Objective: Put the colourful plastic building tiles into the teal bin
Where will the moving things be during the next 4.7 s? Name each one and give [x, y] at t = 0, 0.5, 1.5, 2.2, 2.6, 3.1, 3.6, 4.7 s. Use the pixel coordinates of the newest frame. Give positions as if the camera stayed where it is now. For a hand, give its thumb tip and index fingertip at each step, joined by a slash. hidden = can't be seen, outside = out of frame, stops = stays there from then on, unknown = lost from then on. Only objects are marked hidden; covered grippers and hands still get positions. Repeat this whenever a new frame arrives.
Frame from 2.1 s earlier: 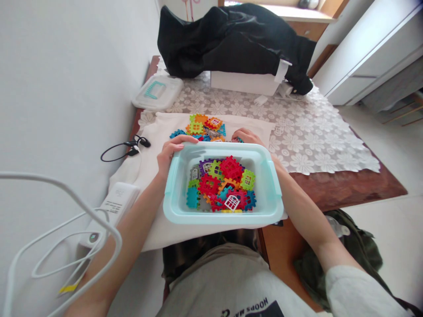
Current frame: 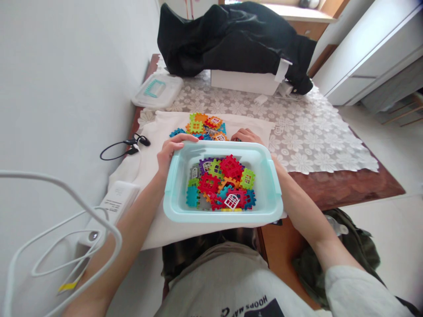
bunch of mixed-colour building tiles: [239, 139] [242, 139] [259, 132] [226, 176] stops
right hand: [232, 147]/[232, 144] [234, 145]/[235, 144] [258, 116]/[260, 126] [254, 157]/[240, 143] [251, 156]/[250, 152] [245, 148]/[243, 149] [248, 155]/[241, 154] [252, 151]/[251, 145]

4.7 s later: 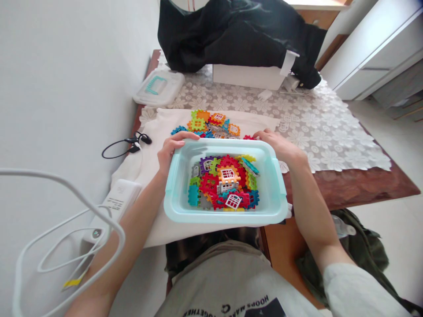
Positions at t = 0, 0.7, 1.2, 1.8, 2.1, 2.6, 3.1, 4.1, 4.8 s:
bunch of red, teal and grey building tiles: [250, 137] [244, 137] [241, 137] [243, 137] [243, 137] [242, 136] [244, 135] [241, 136] [241, 137]
right hand: [255, 148]/[254, 143] [242, 144]/[237, 137] [242, 147]/[236, 142] [245, 146]/[238, 139] [244, 147]/[237, 143] [243, 143]/[244, 143] [247, 143]/[240, 126] [245, 146]/[240, 140] [249, 148]/[245, 145]

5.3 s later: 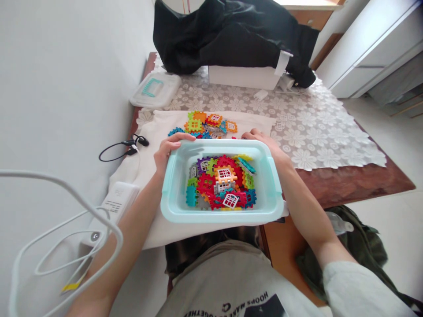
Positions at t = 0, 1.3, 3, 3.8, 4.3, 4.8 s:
bunch of red, teal and grey building tiles: hidden hidden [257, 133] [220, 175] stops
bunch of blue and green building tiles: [176, 131] [176, 131] [176, 131] [176, 131] [174, 138] [185, 137]
left hand: [181, 142]/[183, 149] [182, 140]/[186, 145] [182, 144]/[187, 148] [179, 141]/[182, 149] [182, 138]/[184, 132] [190, 143]/[193, 131]

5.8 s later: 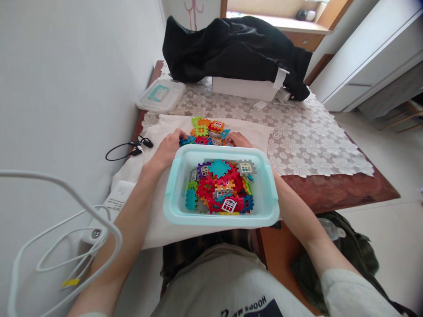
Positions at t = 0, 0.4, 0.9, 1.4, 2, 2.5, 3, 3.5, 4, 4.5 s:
bunch of blue and green building tiles: [185, 140] [185, 142] [183, 143] [183, 142] [183, 137] [186, 139] [195, 172] stops
left hand: [188, 149]/[187, 141] [191, 151]/[189, 144] [190, 149]/[187, 145] [190, 152]/[188, 147] [191, 145]/[182, 139] [187, 146]/[183, 135] [198, 145]/[198, 138] [196, 153]/[203, 145] [191, 150]/[192, 140] [191, 152]/[196, 139]
right hand: [225, 149]/[226, 146] [225, 149]/[226, 146] [224, 150]/[225, 146] [224, 149]/[225, 145] [224, 149]/[225, 145] [224, 148]/[225, 146] [224, 152]/[224, 150] [224, 153]/[224, 149] [224, 147]/[222, 142] [219, 154]/[215, 152]

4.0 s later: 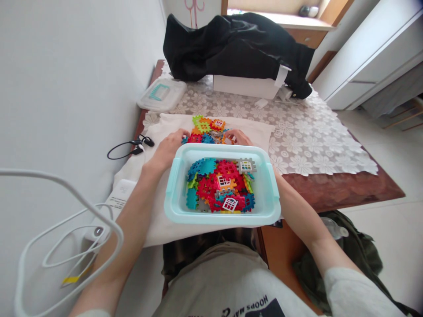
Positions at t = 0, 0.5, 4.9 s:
left hand: [191, 148]/[192, 138] [192, 150]/[196, 137] [199, 152]/[204, 139]
right hand: [224, 145]/[222, 140] [219, 152]/[216, 150] unknown

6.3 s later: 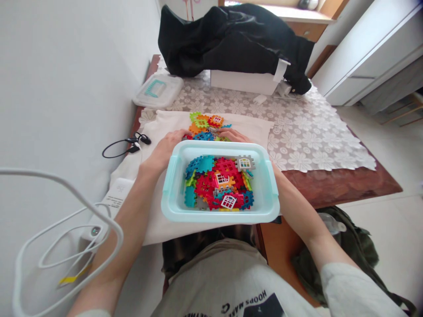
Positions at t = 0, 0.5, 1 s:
right hand: [223, 151]/[216, 141] [223, 150]/[221, 148] [222, 148]/[223, 146]

